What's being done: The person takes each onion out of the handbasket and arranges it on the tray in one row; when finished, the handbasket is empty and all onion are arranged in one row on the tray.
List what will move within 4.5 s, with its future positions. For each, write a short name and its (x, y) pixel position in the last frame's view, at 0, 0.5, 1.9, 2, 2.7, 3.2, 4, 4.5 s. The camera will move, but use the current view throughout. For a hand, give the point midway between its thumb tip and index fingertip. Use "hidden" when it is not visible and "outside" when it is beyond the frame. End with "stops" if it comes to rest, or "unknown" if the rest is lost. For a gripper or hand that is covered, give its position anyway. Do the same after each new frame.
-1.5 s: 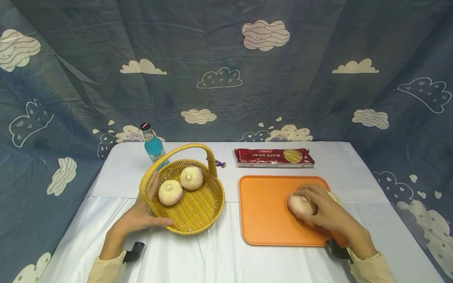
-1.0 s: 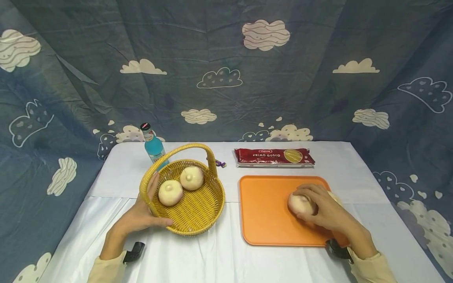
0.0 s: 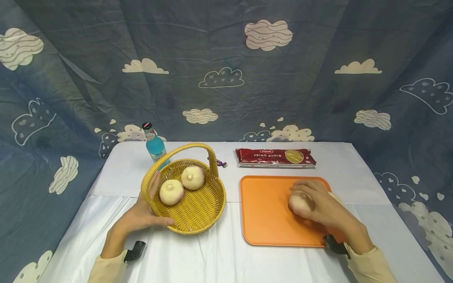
right hand: (299, 201) (289, 197) (244, 194) (238, 194) (214, 193) (198, 188) (190, 182) (191, 181)

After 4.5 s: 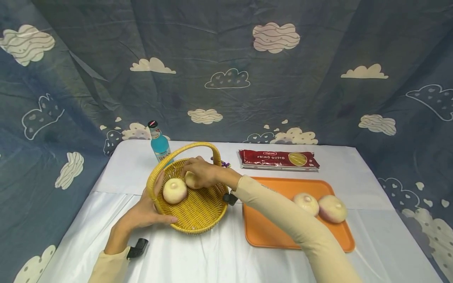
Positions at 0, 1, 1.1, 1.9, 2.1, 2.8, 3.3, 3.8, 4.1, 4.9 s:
white onion: (195, 178) (195, 180) (195, 180) (193, 178) (192, 179) (193, 185) (197, 192) (200, 200) (205, 199) (223, 192)
right hand: (195, 181) (198, 181) (198, 181) (196, 178) (196, 178) (198, 185) (201, 192) (206, 200) (210, 199) (227, 195)

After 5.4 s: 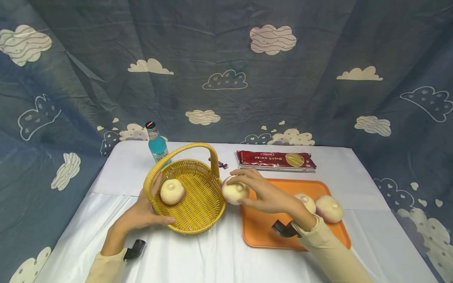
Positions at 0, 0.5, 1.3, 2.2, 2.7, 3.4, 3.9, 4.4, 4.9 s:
white onion: (235, 190) (252, 191) (267, 196) (274, 200) (276, 203) stops
right hand: (240, 193) (256, 192) (269, 196) (276, 200) (278, 202) (277, 207) stops

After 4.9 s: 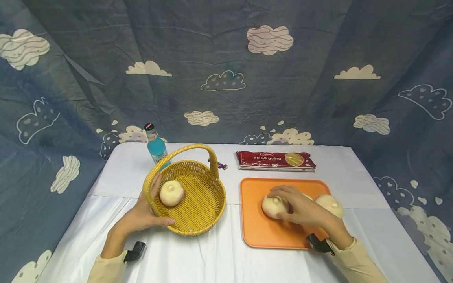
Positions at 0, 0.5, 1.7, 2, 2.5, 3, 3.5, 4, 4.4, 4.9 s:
right hand: (277, 206) (277, 207) (274, 201) (270, 197) (252, 193) (231, 190) (210, 190) (195, 188) (186, 188) (182, 188)

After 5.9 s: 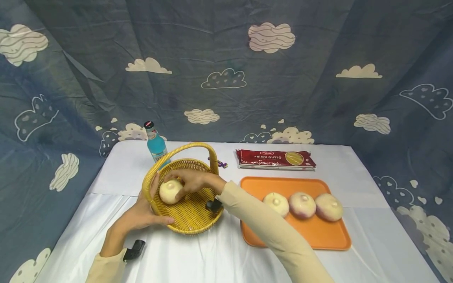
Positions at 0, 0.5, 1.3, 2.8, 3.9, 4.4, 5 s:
white onion: (171, 192) (172, 191) (179, 189) (199, 192) (237, 187) (247, 191) (252, 195)
right hand: (179, 189) (178, 190) (184, 188) (203, 193) (241, 187) (250, 190) (253, 195)

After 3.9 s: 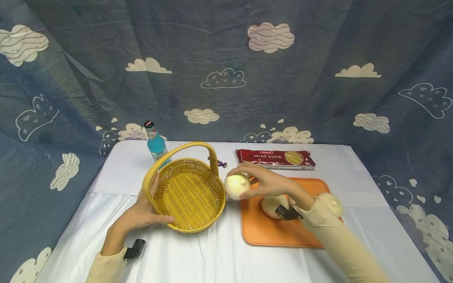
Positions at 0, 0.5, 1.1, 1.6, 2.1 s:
white onion: (237, 186) (247, 190) (251, 195) (251, 198) (251, 201)
right hand: (240, 186) (249, 190) (253, 195) (252, 199) (253, 201)

